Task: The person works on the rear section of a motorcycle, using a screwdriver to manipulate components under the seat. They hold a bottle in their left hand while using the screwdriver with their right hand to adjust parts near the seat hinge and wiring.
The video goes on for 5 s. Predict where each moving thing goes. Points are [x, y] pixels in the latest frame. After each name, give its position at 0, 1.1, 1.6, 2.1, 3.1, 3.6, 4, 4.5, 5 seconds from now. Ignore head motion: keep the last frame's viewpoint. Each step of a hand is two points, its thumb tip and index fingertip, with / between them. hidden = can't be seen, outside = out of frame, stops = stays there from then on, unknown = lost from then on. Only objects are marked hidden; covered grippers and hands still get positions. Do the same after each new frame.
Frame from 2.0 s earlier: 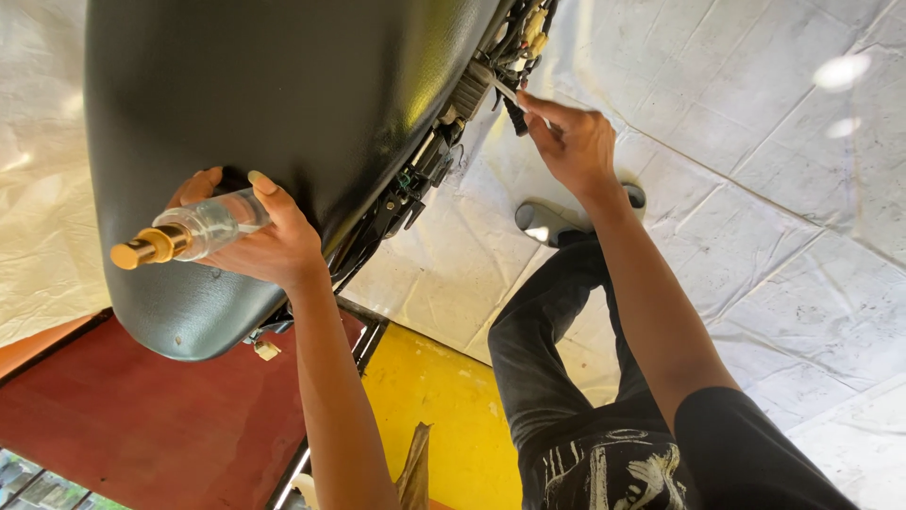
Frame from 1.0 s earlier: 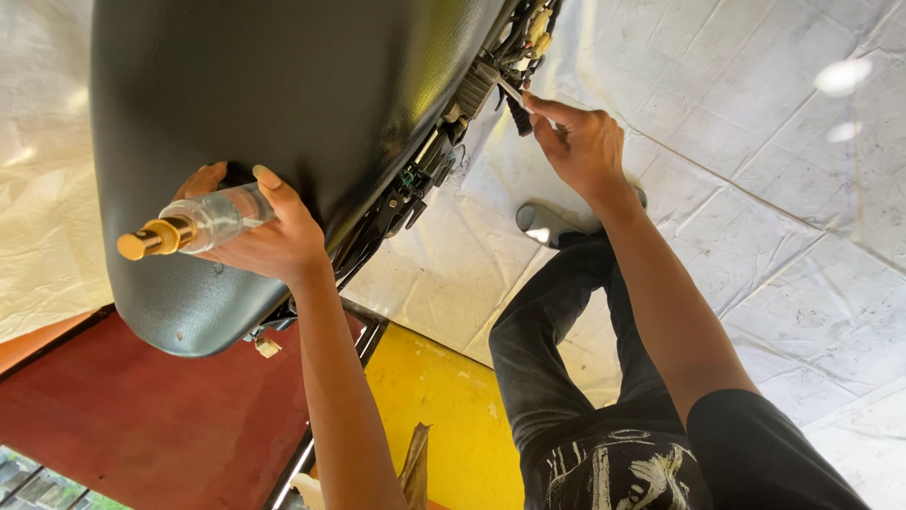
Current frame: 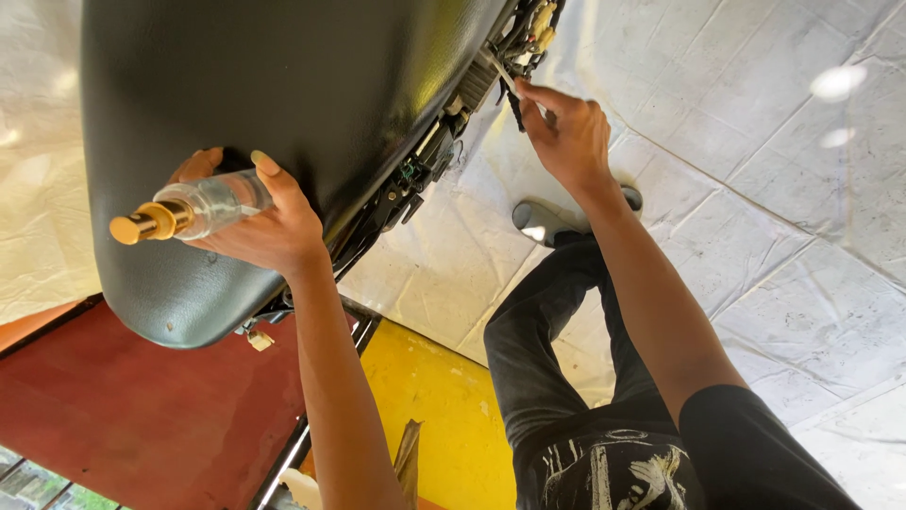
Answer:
white toothbrush-like tool: [508, 79] [514, 79] [515, 73] [515, 78] [513, 78] [518, 90] [510, 90] [503, 86] [506, 99]
right hand: [530, 100]/[520, 90] [543, 103]/[530, 88] [541, 92]/[529, 80] [547, 102]/[532, 87] [538, 102]/[527, 89] [544, 124]/[529, 108] [536, 124]/[521, 106] [522, 114]/[512, 100] [517, 138]/[510, 118]

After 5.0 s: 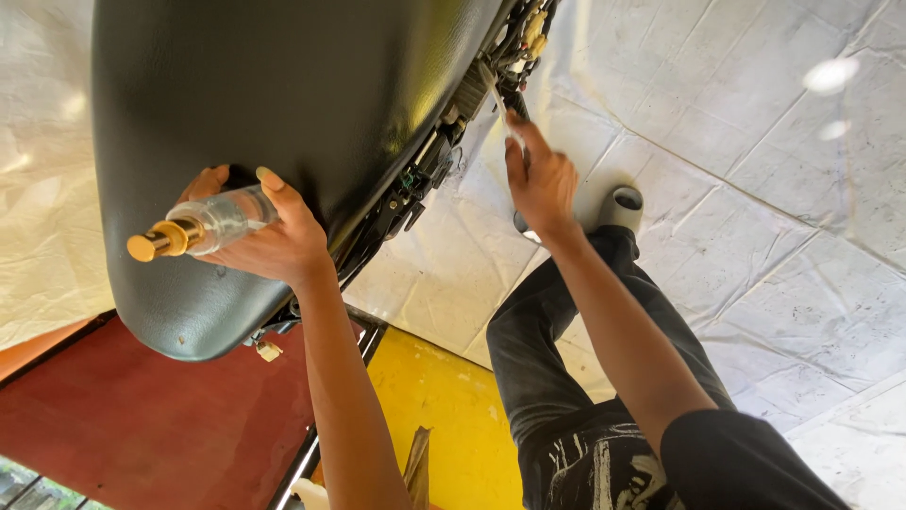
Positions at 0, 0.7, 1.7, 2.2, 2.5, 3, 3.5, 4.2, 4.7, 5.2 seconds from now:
clear spray bottle with gold pump: [205, 224] [200, 228] [200, 225] [194, 221] [189, 223] [189, 226] [186, 225] stops
white toothbrush-like tool: [501, 105] [493, 132] [488, 130] [512, 135] [502, 128] [514, 121] [523, 118] [524, 114] [514, 118] [493, 130]
right hand: [513, 143]/[506, 123] [483, 163]/[475, 164] [480, 161]/[470, 167] [514, 162]/[496, 166] [506, 143]/[490, 148] [522, 148]/[500, 150] [539, 147]/[520, 150] [538, 144]/[523, 149] [523, 150]/[510, 151] [495, 162]/[492, 164]

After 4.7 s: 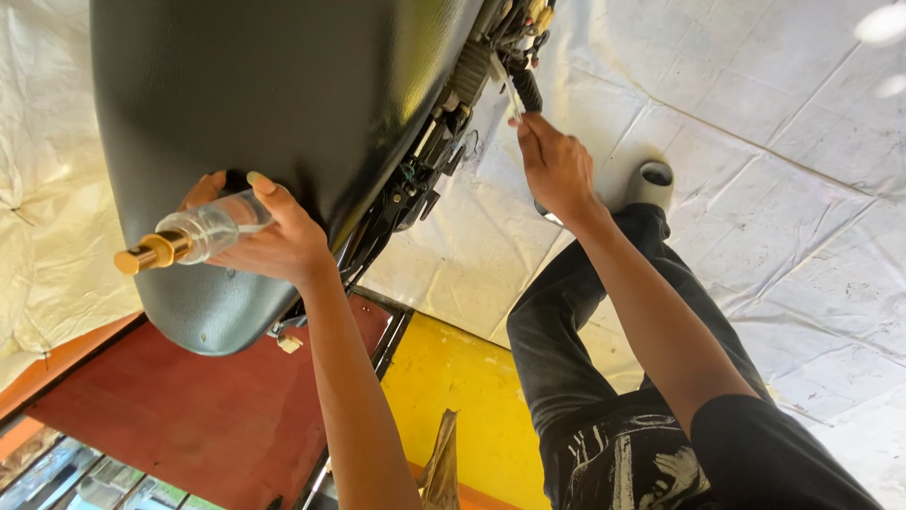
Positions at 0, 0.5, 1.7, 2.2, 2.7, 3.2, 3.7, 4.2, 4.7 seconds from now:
white toothbrush-like tool: [511, 95] [492, 109] [472, 128] [469, 120] [476, 124] [484, 112] [477, 122] [481, 121] [481, 115]
left hand: [260, 175]/[221, 181] [258, 175]/[221, 179] [261, 178]/[220, 184] [263, 178]/[223, 182] [256, 174]/[217, 181] [246, 181]/[216, 178] [244, 187]/[213, 182] [256, 178]/[216, 187] [244, 186]/[214, 183]
right hand: [522, 129]/[510, 130] [496, 143]/[494, 144] [477, 145]/[478, 146] [476, 142]/[475, 144] [499, 134]/[505, 142] [504, 114]/[498, 118] [501, 131]/[502, 134] [500, 119]/[505, 121] [492, 110]/[503, 111]

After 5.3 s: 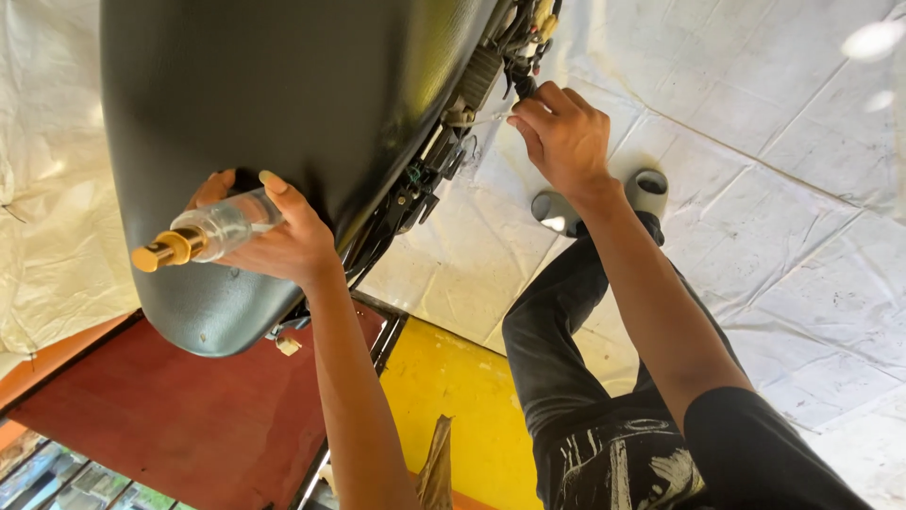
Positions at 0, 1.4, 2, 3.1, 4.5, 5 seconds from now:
clear spray bottle with gold pump: [210, 229] [209, 232] [205, 234] [201, 237] [198, 246] [199, 245]
right hand: [514, 113]/[520, 114] [497, 113]/[502, 113] [498, 108]/[505, 115] [498, 89]/[501, 109] [533, 110]/[538, 116] [528, 115]/[538, 117]

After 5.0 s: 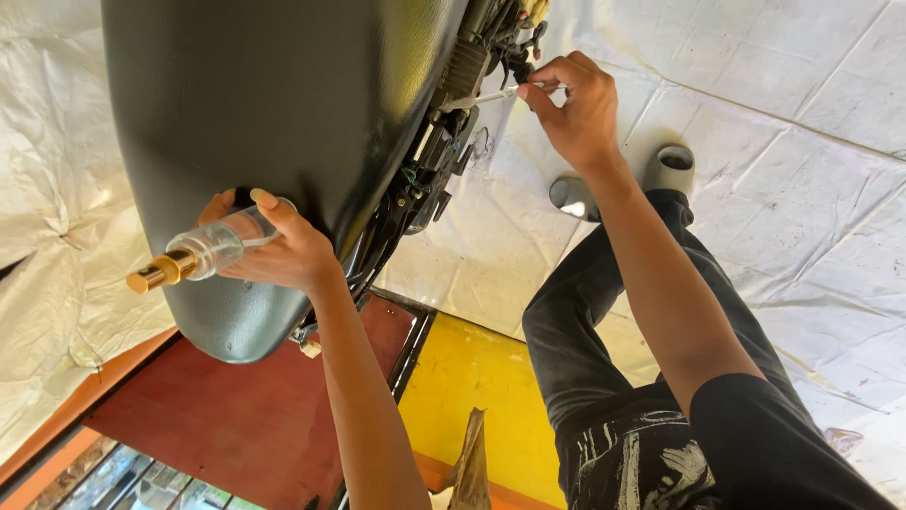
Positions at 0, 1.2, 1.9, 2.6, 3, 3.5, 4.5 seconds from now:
white toothbrush-like tool: [495, 96] [498, 107] [494, 102] [499, 83] [489, 104] [513, 74] [486, 86]
right hand: [522, 87]/[533, 88] [518, 105]/[527, 115] [516, 105]/[528, 112] [523, 89]/[539, 95] [511, 109]/[524, 113] [530, 86]/[547, 98] [497, 93]/[517, 100]

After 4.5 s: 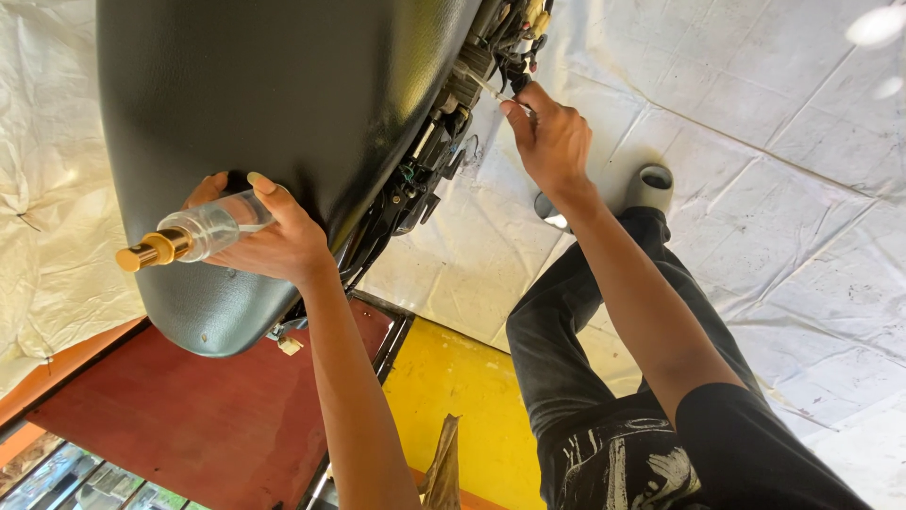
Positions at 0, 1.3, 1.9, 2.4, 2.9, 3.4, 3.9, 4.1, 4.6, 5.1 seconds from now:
clear spray bottle with gold pump: [197, 231] [197, 234] [196, 234] [195, 235] [189, 230] [189, 241] [193, 241] [196, 255] [177, 287] [6, 351]
white toothbrush-like tool: [494, 93] [499, 96] [503, 97] [493, 117] [486, 111] [514, 98] [503, 104] [486, 124] [507, 141] [601, 225]
left hand: [249, 180]/[222, 177] [248, 185]/[218, 182] [260, 178]/[221, 185] [257, 179]/[220, 187] [243, 179]/[213, 178] [254, 193]/[221, 187] [256, 198]/[219, 199] [254, 209]/[217, 206] [242, 245]/[216, 242] [101, 277]/[19, 337]
right hand: [505, 101]/[523, 111] [511, 104]/[527, 111] [519, 110]/[528, 111] [505, 119]/[513, 121] [500, 122]/[507, 125] [529, 110]/[535, 117] [518, 120]/[521, 122] [506, 139]/[509, 141] [525, 160]/[526, 163] [610, 235]/[606, 243]

